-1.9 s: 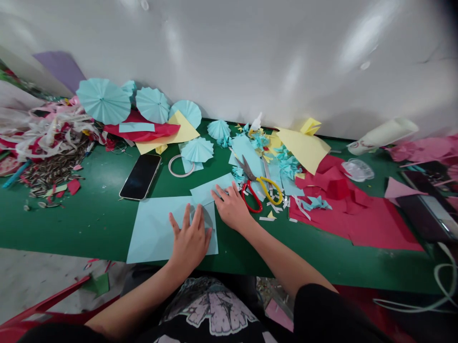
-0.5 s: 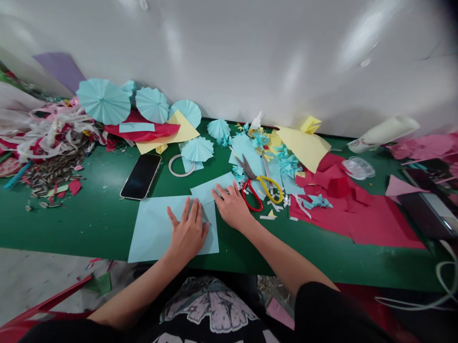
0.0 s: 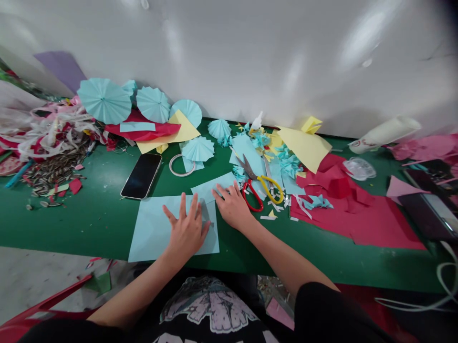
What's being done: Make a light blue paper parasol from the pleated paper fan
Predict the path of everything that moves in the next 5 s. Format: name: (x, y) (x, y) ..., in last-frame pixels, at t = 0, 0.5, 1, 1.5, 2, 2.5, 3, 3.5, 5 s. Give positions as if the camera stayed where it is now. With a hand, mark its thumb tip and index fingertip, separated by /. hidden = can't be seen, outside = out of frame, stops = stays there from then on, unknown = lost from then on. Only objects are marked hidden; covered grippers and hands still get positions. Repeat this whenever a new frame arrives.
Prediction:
small light blue paper (rolled stick): (210, 192) (211, 192) (210, 192) (211, 188) (211, 188) (211, 191) (213, 190) (215, 185) (218, 184)
left hand: (209, 219)/(203, 204) (209, 216)/(206, 198) (209, 213)/(207, 194) (210, 212)/(209, 192) (209, 217)/(209, 202) (210, 217)/(208, 201) (215, 211)/(209, 194) (218, 211)/(211, 189) (222, 208)/(214, 186)

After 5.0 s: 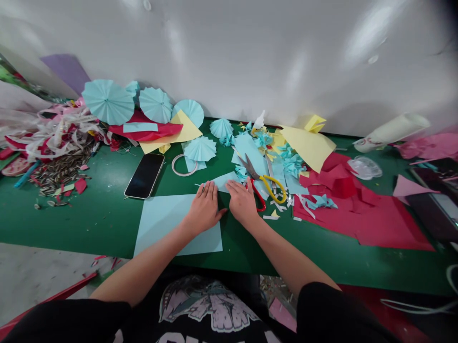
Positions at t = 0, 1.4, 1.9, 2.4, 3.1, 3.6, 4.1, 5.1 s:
small light blue paper (rolled stick): (220, 184) (225, 184) (223, 184) (223, 180) (226, 178) (228, 178) (230, 178) (232, 176)
left hand: (224, 207)/(217, 186) (226, 207)/(222, 188) (228, 209)/(222, 189) (229, 208)/(225, 188) (232, 208)/(226, 185) (234, 207)/(227, 182) (236, 207)/(229, 179) (234, 203)/(235, 172)

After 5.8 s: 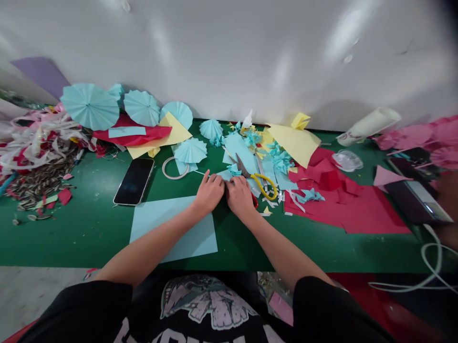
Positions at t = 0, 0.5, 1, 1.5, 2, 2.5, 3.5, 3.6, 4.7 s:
small light blue paper (rolled stick): (223, 175) (219, 181) (215, 189) (215, 187) (215, 184) (215, 182) (215, 179) (215, 179) hidden
white tape roll: (175, 168) (175, 168) (175, 168) (175, 168) (175, 168) (175, 168) (175, 168) (175, 168) (165, 177)
left hand: (221, 185)/(221, 184) (215, 191)/(217, 193) (211, 204)/(215, 196) (214, 208)/(217, 192) (215, 204)/(218, 187) (216, 197)/(217, 176) (214, 189)/(218, 182) (214, 188)/(218, 181) unknown
right hand: (228, 186)/(225, 184) (226, 188)/(223, 190) (219, 202)/(216, 198) (220, 199)/(217, 194) (220, 200)/(217, 187) (221, 190)/(218, 177) (222, 190)/(218, 179) (222, 189)/(218, 178) (178, 177)/(176, 180)

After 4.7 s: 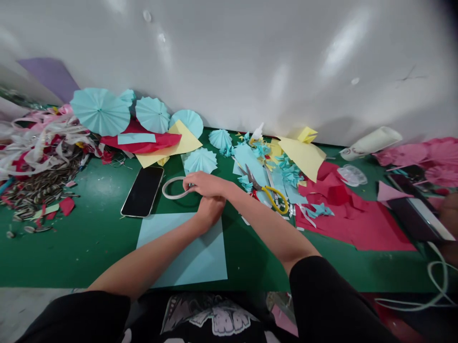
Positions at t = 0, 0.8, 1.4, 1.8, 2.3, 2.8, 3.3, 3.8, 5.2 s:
small light blue paper (rolled stick): hidden (207, 190) (217, 196) (213, 192) (242, 195) (268, 196) (262, 199) (250, 208) (231, 162)
white tape roll: (177, 188) (226, 179) (240, 172) (249, 166) (248, 164) (252, 160) (243, 161) (239, 173) (262, 154)
right hand: (191, 189)/(189, 192) (231, 192)/(226, 188) (241, 183)/(241, 181) (249, 177)/(250, 176) (258, 170)/(256, 173) (274, 172)/(271, 165) (267, 174)/(267, 177) (256, 183)/(250, 188) (256, 164)/(255, 146)

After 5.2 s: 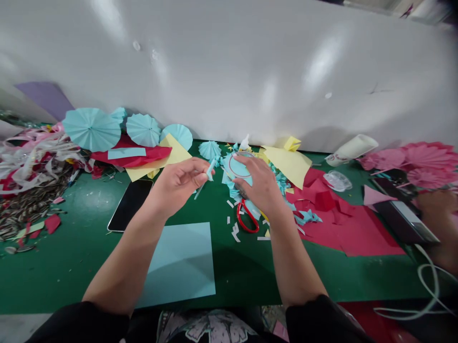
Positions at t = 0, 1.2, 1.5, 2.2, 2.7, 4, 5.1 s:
small light blue paper (rolled stick): (206, 176) (225, 192) (221, 169) (210, 169) (217, 176) (213, 171) (219, 177)
left hand: (210, 174)/(209, 181) (224, 191)/(222, 198) (224, 183)/(222, 185) (227, 176)/(223, 183) (226, 182)/(224, 186) (230, 186)/(229, 189) (229, 186)/(228, 186)
right hand: (236, 176)/(233, 159) (241, 189)/(222, 182) (248, 170)/(293, 133) (238, 175)/(272, 138) (238, 178)/(255, 147) (233, 178)/(244, 168) (240, 176)/(243, 176)

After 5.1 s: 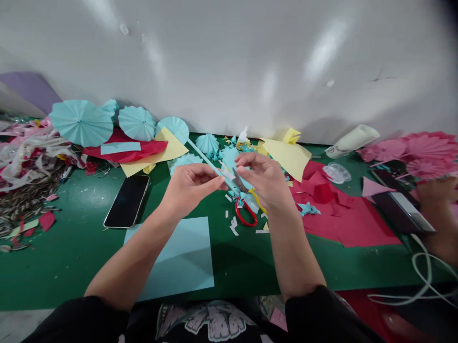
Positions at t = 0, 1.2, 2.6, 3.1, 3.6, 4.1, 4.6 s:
small light blue paper (rolled stick): (215, 170) (217, 174) (212, 179) (219, 189) (216, 187) (217, 183) (207, 171)
left hand: (225, 179)/(224, 180) (216, 193)/(215, 200) (220, 188)/(216, 185) (225, 198)/(218, 194) (225, 200)/(217, 201) (220, 207)/(217, 208) (218, 182)/(213, 185)
right hand: (237, 168)/(240, 168) (228, 189)/(226, 197) (236, 184)/(227, 183) (233, 190)/(227, 196) (224, 200)/(233, 200) (222, 205)/(226, 196) (234, 176)/(233, 169)

